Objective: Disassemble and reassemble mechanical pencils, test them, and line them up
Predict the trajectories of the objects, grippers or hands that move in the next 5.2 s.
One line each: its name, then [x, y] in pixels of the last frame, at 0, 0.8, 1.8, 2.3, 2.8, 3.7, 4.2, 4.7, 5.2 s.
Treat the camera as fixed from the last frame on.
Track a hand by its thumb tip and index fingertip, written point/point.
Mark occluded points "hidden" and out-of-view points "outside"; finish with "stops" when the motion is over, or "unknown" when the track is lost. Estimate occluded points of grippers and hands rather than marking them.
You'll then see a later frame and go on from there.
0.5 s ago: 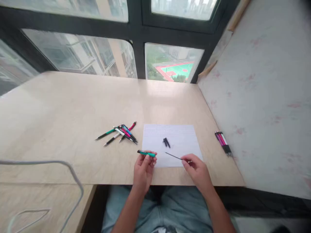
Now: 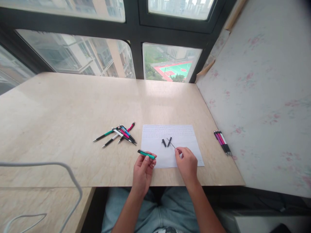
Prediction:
thin black pen refill: [173, 145] [177, 143] [175, 145] [175, 145] [175, 145] [176, 146] [180, 144] [166, 163] [165, 162]
left hand: [149, 157]/[150, 155] [150, 157]/[151, 155] [151, 157]/[152, 155] [153, 158]/[153, 155] [154, 159]/[154, 156] [142, 157]/[144, 154] [144, 157]/[146, 155] [148, 158]/[148, 154] [152, 158]/[151, 155]
right hand: [178, 150]/[176, 151] [183, 149]/[182, 150] [174, 152]/[171, 153] [165, 160]/[163, 158] [162, 161]/[158, 161] [182, 154]/[182, 152] [185, 151]/[184, 154] [178, 167]/[174, 167] [176, 167]/[170, 166]

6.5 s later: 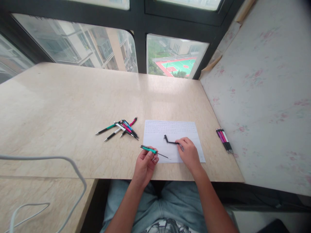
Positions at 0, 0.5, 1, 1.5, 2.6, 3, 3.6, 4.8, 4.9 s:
narrow black pen tube: [173, 142] [170, 141] [170, 141] [170, 141] [170, 141] [170, 141] [171, 141] [179, 156] [179, 156]
right hand: [180, 145]/[175, 143] [176, 137]/[170, 135] [173, 141]/[172, 138] [178, 151]/[177, 151] [168, 154]/[168, 148] [168, 146]/[172, 135] [173, 144]/[172, 135] [185, 159]/[183, 158] [185, 159]/[182, 159]

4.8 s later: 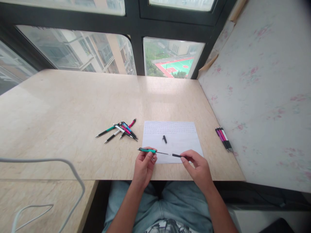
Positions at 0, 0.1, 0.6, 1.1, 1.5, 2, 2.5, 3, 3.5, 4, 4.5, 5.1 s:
green pen barrel with black clip: [147, 150] [147, 150] [151, 152] [151, 152] [152, 153] [153, 154] [153, 154] [154, 155] [154, 155] [153, 154] [148, 152] [149, 152]
narrow black pen tube: [177, 155] [177, 156] [165, 154] [165, 154] [165, 155] [167, 156] [167, 156] [167, 157] [167, 158] [166, 158] [162, 155] [163, 154]
black rubber grip sleeve: [165, 139] [165, 139] [165, 139] [165, 139] [165, 139] [165, 139] [165, 139] [165, 139] [165, 139] [165, 139] [164, 139] [179, 155]
left hand: [152, 153]/[151, 149] [152, 153]/[151, 149] [156, 155]/[155, 152] [156, 155]/[155, 152] [157, 156]/[156, 153] [158, 156]/[158, 154] [158, 157]/[158, 154] [159, 158]/[158, 154] [159, 159]/[158, 155] [158, 157]/[157, 155] [153, 154]/[152, 151] [154, 154]/[153, 151]
right hand: [183, 159]/[181, 158] [183, 159]/[180, 158] [171, 157]/[168, 157] [170, 156]/[168, 157] [170, 156]/[170, 156] [173, 154]/[172, 163] [169, 157]/[169, 158] [171, 156]/[170, 164] [171, 155]/[172, 167] [170, 156]/[173, 167] [167, 142]/[168, 142] [182, 158]/[180, 156]

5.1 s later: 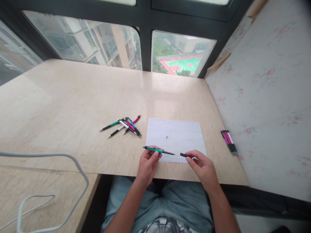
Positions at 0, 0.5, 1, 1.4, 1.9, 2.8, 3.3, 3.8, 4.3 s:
green pen barrel with black clip: [154, 150] [158, 152] [154, 149] [153, 148] [155, 150] [156, 151] [157, 151] [180, 143] [198, 140]
black rubber grip sleeve: [185, 155] [172, 156] [169, 152] [167, 150] [169, 153] [170, 154] [171, 155] [179, 155] [188, 149]
small silver pen tip: [167, 137] [167, 137] [173, 145] [178, 152] [175, 154] hidden hidden [178, 162] [182, 154]
left hand: [158, 152]/[157, 149] [163, 155]/[162, 152] [158, 151]/[157, 148] [158, 150]/[156, 147] [160, 153]/[159, 150] [161, 154]/[160, 151] [162, 154]/[161, 151] [166, 157]/[167, 156] [165, 156]/[168, 157]
right hand: [188, 158]/[185, 156] [173, 159]/[171, 157] [168, 138]/[166, 135] [180, 152]/[179, 151] [177, 153]/[175, 159] [177, 154]/[174, 159] [179, 152]/[176, 163] [177, 154]/[176, 151] [192, 145]/[199, 135]

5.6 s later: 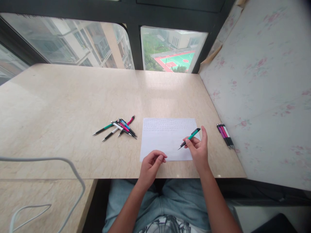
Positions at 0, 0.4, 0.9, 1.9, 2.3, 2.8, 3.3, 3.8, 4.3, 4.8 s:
green pen barrel with black clip: [194, 134] [194, 130] [208, 132] [196, 133] [197, 134] [197, 133] [197, 133] [197, 133] [207, 131] [194, 129]
black rubber grip sleeve: [184, 144] [185, 140] [192, 131] [186, 131] [186, 130] [186, 130] [186, 130] [186, 131] [190, 129] [193, 145]
small silver pen tip: [179, 148] [180, 145] [186, 130] hidden hidden hidden hidden hidden [185, 128] [193, 154]
right hand: [187, 140]/[202, 128] [187, 137]/[201, 126] [189, 124]/[194, 129] [182, 126]/[184, 132] [183, 126]/[184, 133] [183, 126]/[184, 133] [183, 126]/[184, 132] [183, 127]/[185, 133] [194, 122]/[188, 128] [194, 130]/[194, 124]

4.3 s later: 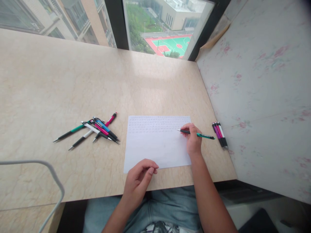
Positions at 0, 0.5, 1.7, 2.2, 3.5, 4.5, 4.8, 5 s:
green pen barrel with black clip: [205, 136] [195, 138] [213, 141] [216, 136] [218, 134] [221, 139] stops
black rubber grip sleeve: [186, 132] [192, 159] [212, 155] hidden [222, 144] [225, 152] stops
small silver pen tip: [179, 131] [193, 171] [213, 163] hidden hidden [228, 159] stops
left hand: [152, 170]/[156, 169] [153, 170]/[156, 169] [151, 170]/[154, 168] [150, 169]/[153, 167] [150, 169]/[153, 167] [103, 140]/[95, 147] [106, 136]/[98, 141] [106, 138]/[99, 141]
right hand: [191, 124]/[182, 131] [191, 136]/[190, 126] [206, 146]/[206, 141] [214, 141]/[212, 138] [219, 141]/[218, 137] [181, 150]/[177, 149] [182, 150]/[179, 148] [184, 150]/[180, 148]

